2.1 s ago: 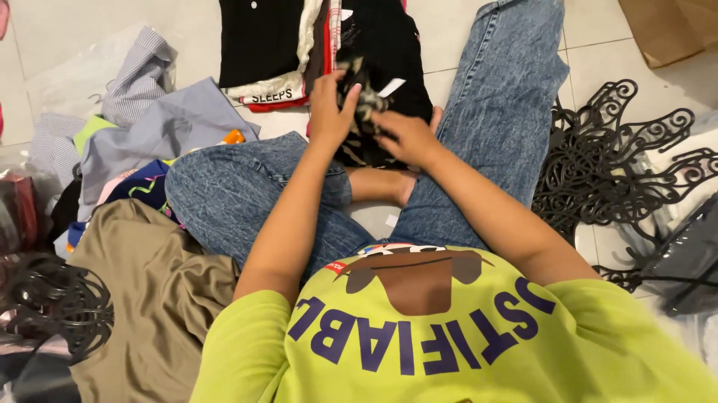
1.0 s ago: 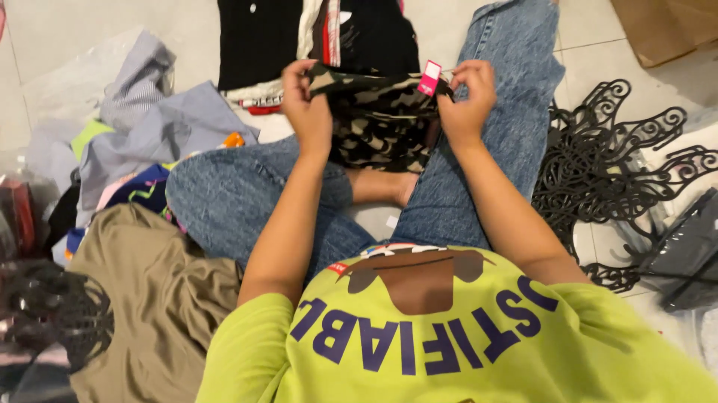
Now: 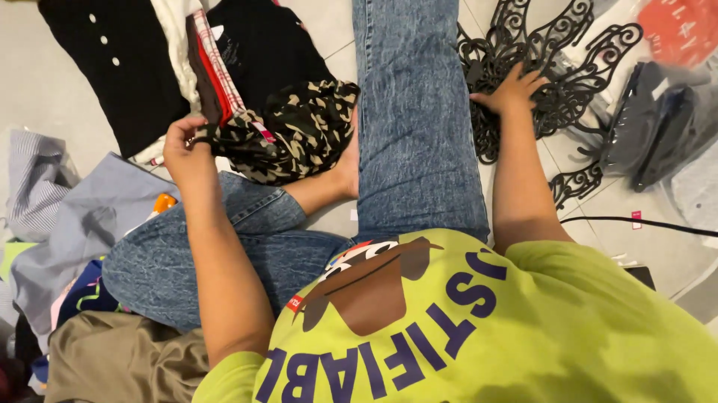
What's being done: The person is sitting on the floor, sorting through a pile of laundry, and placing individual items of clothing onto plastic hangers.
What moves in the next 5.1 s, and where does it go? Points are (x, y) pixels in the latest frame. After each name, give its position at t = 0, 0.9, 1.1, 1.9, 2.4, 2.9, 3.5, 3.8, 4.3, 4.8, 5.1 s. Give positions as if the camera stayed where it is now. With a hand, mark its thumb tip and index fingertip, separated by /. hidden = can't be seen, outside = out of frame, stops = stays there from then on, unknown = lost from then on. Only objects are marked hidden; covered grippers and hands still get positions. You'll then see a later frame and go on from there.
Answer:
camouflage T-shirt: (289, 132) (291, 129) (294, 131) (273, 148) (242, 157) (273, 149) (264, 149) (243, 153) (257, 155) (248, 159) (239, 159)
ornate black plastic hanger: (544, 67) outside (542, 20) (288, 59) (285, 75) (359, 88) (320, 127) (313, 52) (344, 25) (339, 31) (354, 44)
left hand: (205, 147)/(203, 125) (223, 160)/(222, 139) (238, 143)/(226, 123) (184, 145)/(183, 127) (113, 151)/(79, 140) (199, 139)/(186, 143) (189, 142)/(179, 128) (144, 149)/(151, 126) (157, 143)/(172, 122) (147, 134)/(149, 121) (163, 141)/(147, 117)
right hand: (476, 91)/(526, 64) outside outside outside (320, 94)/(303, 86) (305, 129)/(304, 123) (280, 169)/(272, 163) (289, 112)/(284, 99) (293, 102)/(290, 97) (301, 106)/(298, 104) (279, 125)/(275, 122)

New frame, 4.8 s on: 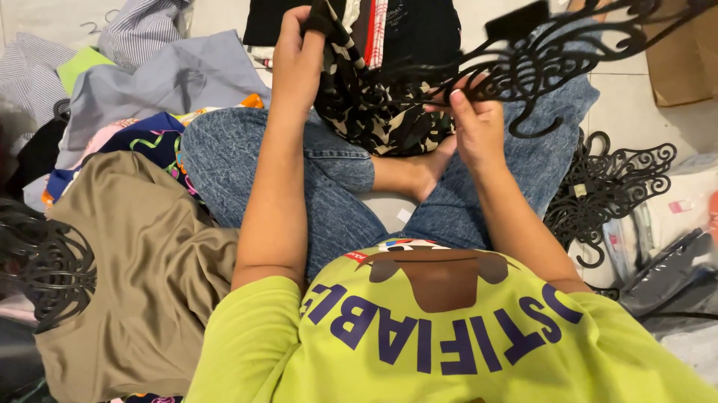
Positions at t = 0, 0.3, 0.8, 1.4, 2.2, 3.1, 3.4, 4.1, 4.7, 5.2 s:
camouflage T-shirt: (376, 106) (368, 101) (380, 102) (395, 119) (398, 104) (410, 111) (412, 107) (410, 97) (412, 108) (478, 81)
ornate black plastic hanger: (538, 58) (535, 77) (492, 30) (481, 131) (416, 69) (417, 79) (417, 70) (408, 66) (434, 73) (537, 37)
left hand: (317, 25)/(322, 15) (330, 41)/(337, 11) (295, 35)/(298, 18) (384, 59)/(399, 55) (274, 21)/(327, 31) (318, 55)/(343, 46) (322, 30)/(334, 46) (317, 33)/(308, 10) (355, 54)/(361, 67) (362, 52)/outside
right hand: (452, 95)/(448, 91) (416, 96)/(411, 92) (470, 72)/(470, 86) (394, 123)/(387, 117) (462, 93)/(481, 92) (473, 91)/(492, 91) (477, 95)/(488, 94) (460, 86)/(463, 83) (462, 88)/(462, 85) (547, 83)/(533, 80)

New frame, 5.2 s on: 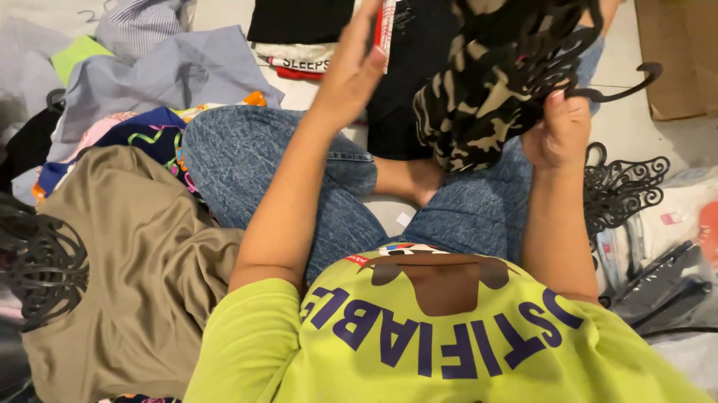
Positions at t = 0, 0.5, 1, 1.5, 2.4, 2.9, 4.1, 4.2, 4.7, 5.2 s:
camouflage T-shirt: (488, 90) (450, 77) (442, 82) (420, 100) (434, 118) (408, 112) (421, 110) (424, 104) (437, 97) (449, 86)
ornate black plastic hanger: (550, 50) (534, 41) (509, 70) (464, 78) (440, 86) (410, 64) (438, 60) (448, 52) (470, 46) (503, 34)
left hand: (380, 53)/outside (278, 2)/outside (323, 15)/outside (337, 18)/(339, 2) (404, 91)/(383, 51) (348, 62)/(338, 46) (381, 51)/(361, 27) (349, 23)/outside (340, 20)/(333, 19) (365, 51)/outside
right hand: (556, 96)/(542, 92) (569, 78)/(569, 71) (539, 87)/(535, 73) (495, 104)/(496, 93) (473, 101)/(474, 85) (508, 107)/(505, 100) (524, 94)/(531, 87) (528, 97)/(541, 89) (554, 94)/(566, 61) (588, 89)/(600, 69)

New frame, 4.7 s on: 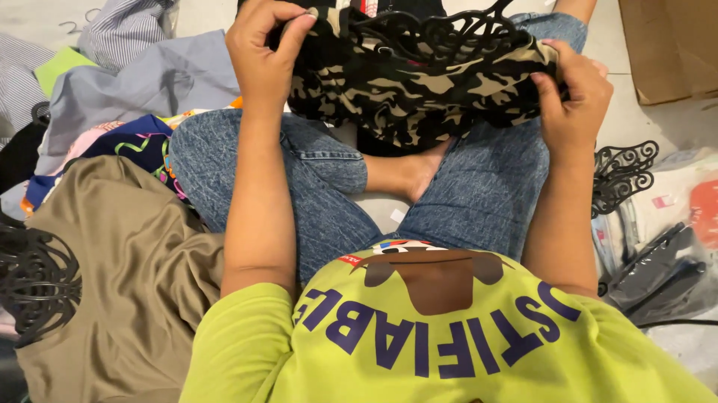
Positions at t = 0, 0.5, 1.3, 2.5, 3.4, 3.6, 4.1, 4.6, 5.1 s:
camouflage T-shirt: (415, 90) (427, 78) (397, 118) (436, 127) (419, 123) (414, 125) (418, 113) (463, 83) (474, 75)
ornate black plastic hanger: (443, 36) (475, 22) (431, 89) (471, 43) (422, 51) (433, 55) (449, 34) (554, 12) (576, 16)
left hand: (309, 18)/(302, 17) (339, 49)/outside (358, 112)/(353, 75) (301, 18)/outside (359, 64)/(332, 42) (365, 49)/(354, 41) (356, 47)/outside (302, 42)/(299, 31) (251, 1)/outside
right hand: (534, 79)/(542, 45) (567, 72)/(577, 50) (567, 70)/(571, 52) (571, 64)/(572, 46) (546, 81)/(548, 81) (539, 83)/(534, 79) (557, 70)/(551, 67) (674, 53)/(670, 47) (670, 60)/(661, 60)

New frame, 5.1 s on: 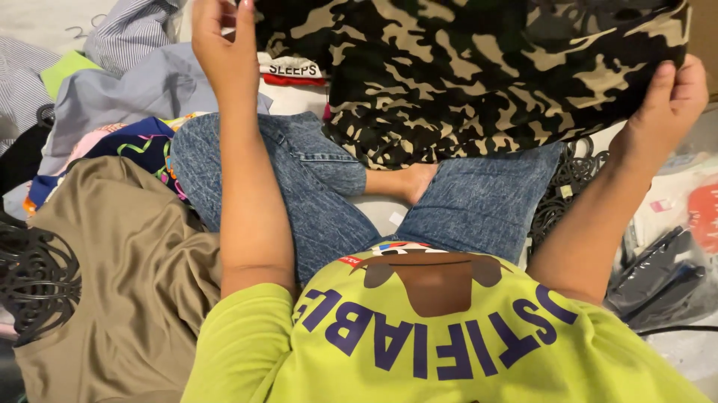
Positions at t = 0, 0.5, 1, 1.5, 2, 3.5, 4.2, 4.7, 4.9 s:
camouflage T-shirt: (471, 76) (456, 106) (449, 110) (441, 110) (430, 111) (404, 112) (420, 121) (425, 123) (426, 123)
ornate black plastic hanger: (572, 17) (459, 42) (443, 58) (432, 60) (416, 61) (416, 68) (423, 70) (427, 67) (428, 65)
left hand: (250, 3)/outside (368, 44)/(352, 1) (361, 50)/(361, 37) (363, 58)/(363, 40) (366, 64)/(361, 52) (369, 68)/(365, 61) (370, 65)/(364, 46) (346, 46)/(344, 47) (333, 44)/(333, 46)
right hand: (667, 61)/(658, 61) (580, 68)/(574, 69) (556, 75)/(553, 77) (550, 72)/(547, 73) (554, 75)/(550, 65) (494, 86)/(491, 77) (511, 91)/(525, 77) (526, 88)/(535, 83) (531, 86)/(541, 81)

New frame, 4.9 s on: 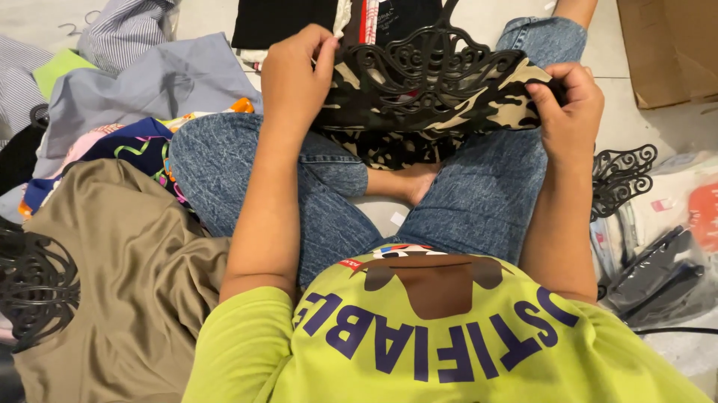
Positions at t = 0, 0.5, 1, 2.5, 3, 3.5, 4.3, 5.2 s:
camouflage T-shirt: (426, 123) (427, 90) (438, 83) outside (126, 270) (80, 282) (91, 267) (85, 224)
ornate black plastic hanger: (429, 65) (512, 26) (527, 26) hidden outside outside stops
stack of folded black, white and red clothes: (292, 22) (292, 22) (292, 22) (292, 22) (292, 22) (292, 22) (292, 22) outside
left hand: (333, 43)/(333, 46) (338, 83)/(308, 30) (358, 107)/(343, 72) unknown
right hand: (531, 87)/(541, 82) (573, 75)/(574, 73) (576, 79)/(583, 71) (142, 368)/(132, 345) (227, 318)/(248, 301) (227, 319)/(214, 284) (438, 123)/(440, 108) (352, 112)/(356, 63)

